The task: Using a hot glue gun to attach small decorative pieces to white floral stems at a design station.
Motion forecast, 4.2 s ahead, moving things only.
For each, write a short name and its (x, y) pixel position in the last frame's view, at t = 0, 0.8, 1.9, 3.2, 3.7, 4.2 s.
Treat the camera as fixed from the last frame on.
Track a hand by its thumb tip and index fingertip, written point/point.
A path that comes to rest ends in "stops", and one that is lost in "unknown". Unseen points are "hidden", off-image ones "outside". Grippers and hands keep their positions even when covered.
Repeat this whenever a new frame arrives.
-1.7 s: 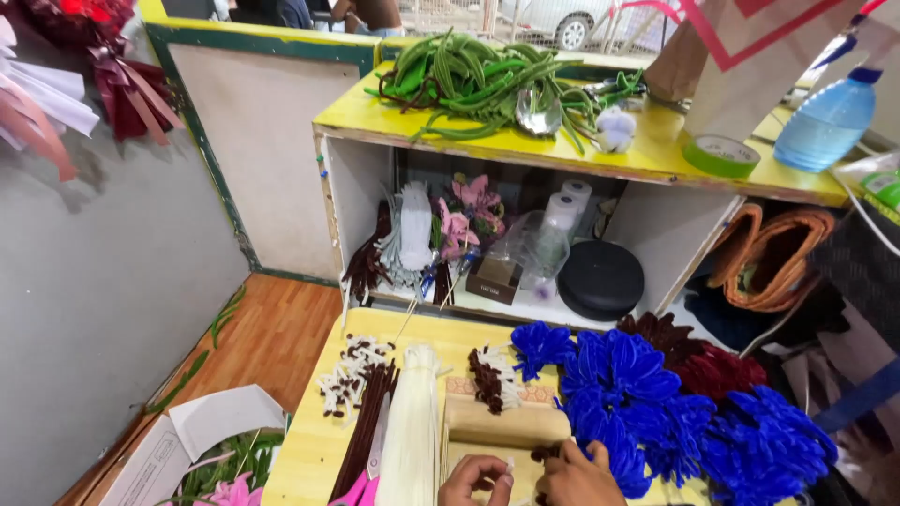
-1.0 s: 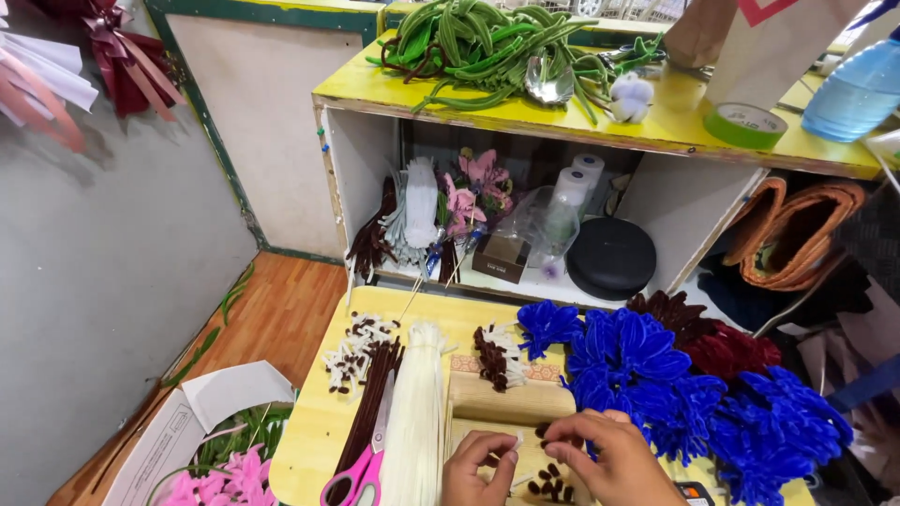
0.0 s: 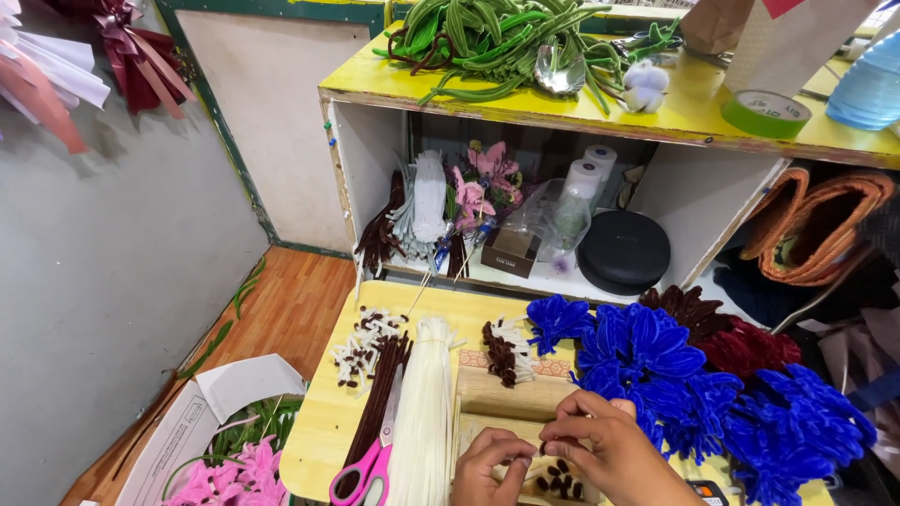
short white floral stem: (534, 458) (543, 464) (518, 447) (529, 377) (509, 322) hidden
small brown fuzzy tip: (543, 448) (550, 457) (523, 434) (517, 376) (495, 319) hidden
left hand: (524, 458)/(538, 453) (535, 467)/(544, 461) (517, 446)/(518, 443) unknown
right hand: (545, 450)/(540, 446) (552, 459)/(554, 466) (533, 479)/(537, 483) (540, 380)/(535, 371) (524, 329)/(518, 327) (533, 329)/(526, 323)

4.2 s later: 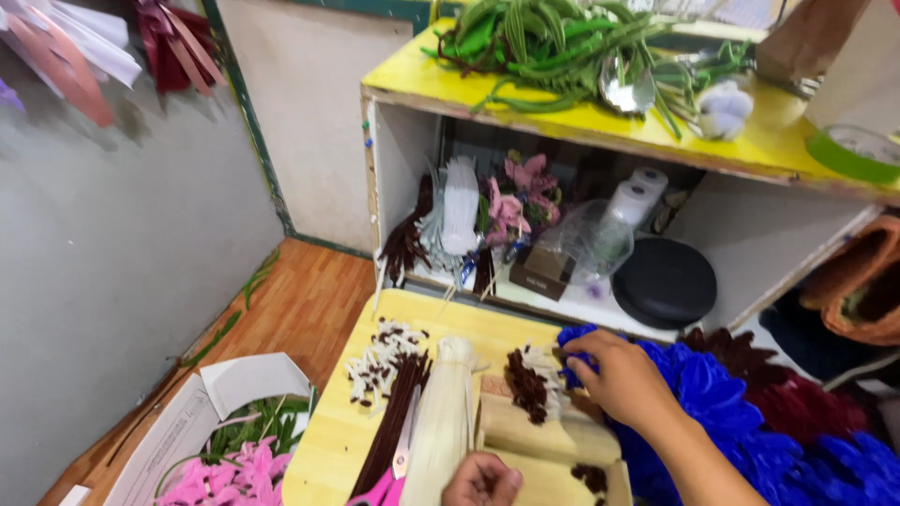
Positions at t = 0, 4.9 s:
left hand: (511, 468)/(500, 482) outside/(565, 504)

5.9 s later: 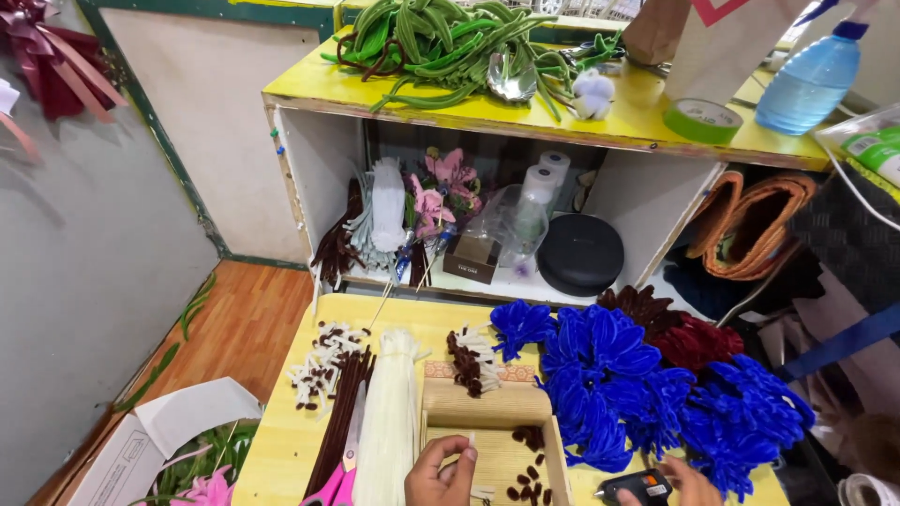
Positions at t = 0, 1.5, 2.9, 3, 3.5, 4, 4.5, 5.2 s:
short white floral stem: (471, 443) (482, 446) (495, 463) (495, 463) (492, 441) (471, 335) hidden hidden
small brown fuzzy tip: hidden (503, 444) (501, 457) (500, 452) (495, 427) (460, 331) hidden hidden
left hand: (470, 449)/(472, 447) (478, 452)/(485, 446) (490, 464)/(499, 459) (489, 460)/(496, 456) (493, 459)/(483, 431) (500, 461)/(504, 450) (419, 433)/(413, 419) (451, 458)/(452, 441)
right hand: (619, 491)/(664, 456) (508, 447)/(502, 438) (506, 455)/(503, 452) (509, 450)/(506, 438) (502, 446)/(495, 431) (479, 338)/(472, 338) (462, 432)/(455, 423) (473, 454)/(467, 450)

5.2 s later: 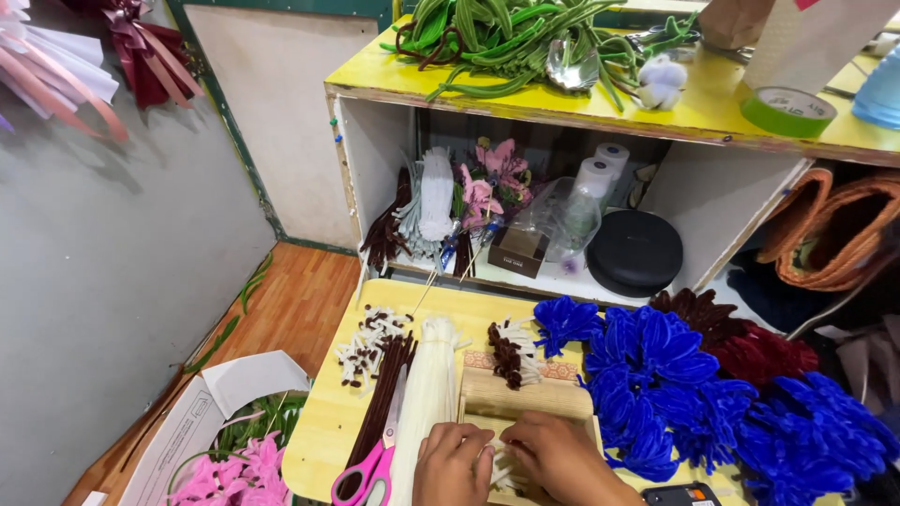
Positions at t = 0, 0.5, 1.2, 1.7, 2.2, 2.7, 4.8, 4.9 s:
black hot glue gun: (682, 496) (682, 496) (682, 496) (668, 491) outside (625, 492) outside outside
short white floral stem: hidden (505, 455) (524, 448) (535, 458) (541, 470) (548, 477) (505, 441) (510, 445)
left hand: (489, 448)/(492, 432) (498, 451)/(496, 443) (539, 456)/(535, 450) (541, 469)/(536, 451) (544, 482)/(541, 467) (549, 485)/(551, 469) (507, 447)/(508, 438) (509, 454)/(510, 444)
right hand: (512, 447)/(506, 442) (511, 462)/(510, 457) (606, 494)/(624, 473) outside outside (606, 505)/outside (581, 459)/(571, 450) (567, 450)/(562, 436)

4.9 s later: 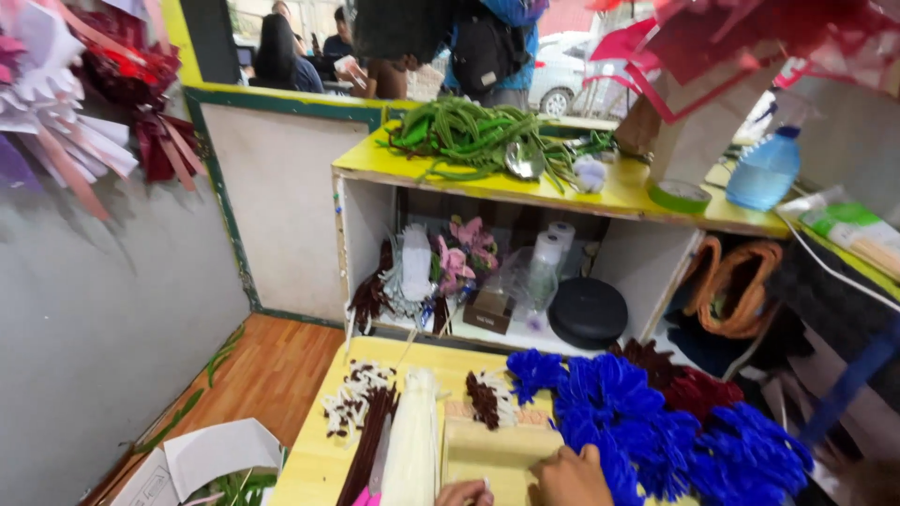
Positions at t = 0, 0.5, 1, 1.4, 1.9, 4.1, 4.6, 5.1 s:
short white floral stem: (487, 485) (490, 486) (493, 487) (501, 489) (507, 495) (511, 468) (494, 375) hidden
small brown fuzzy tip: hidden hidden (537, 460) (519, 487) (514, 493) (507, 451) (483, 372) hidden

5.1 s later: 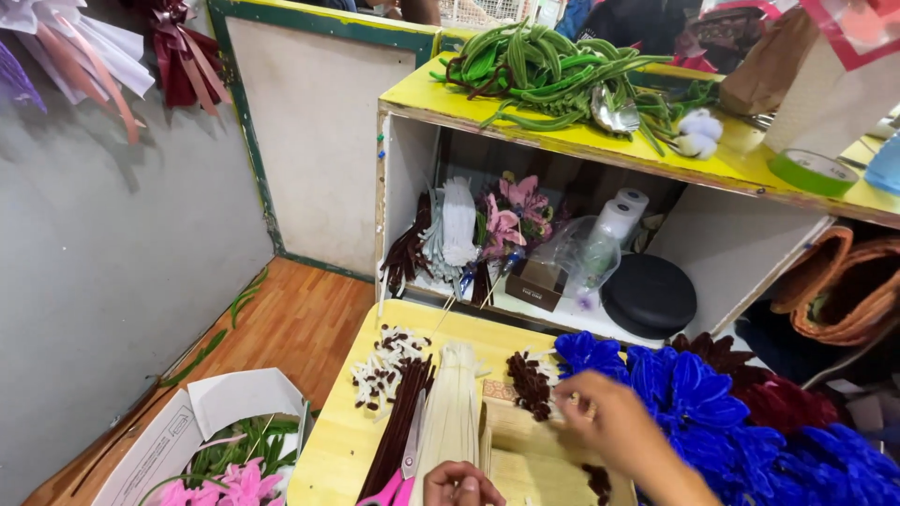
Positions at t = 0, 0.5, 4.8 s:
left hand: (473, 480)/(470, 473) (462, 477)/(463, 472) outside
right hand: (559, 405)/(552, 397) (500, 472)/(498, 469) outside

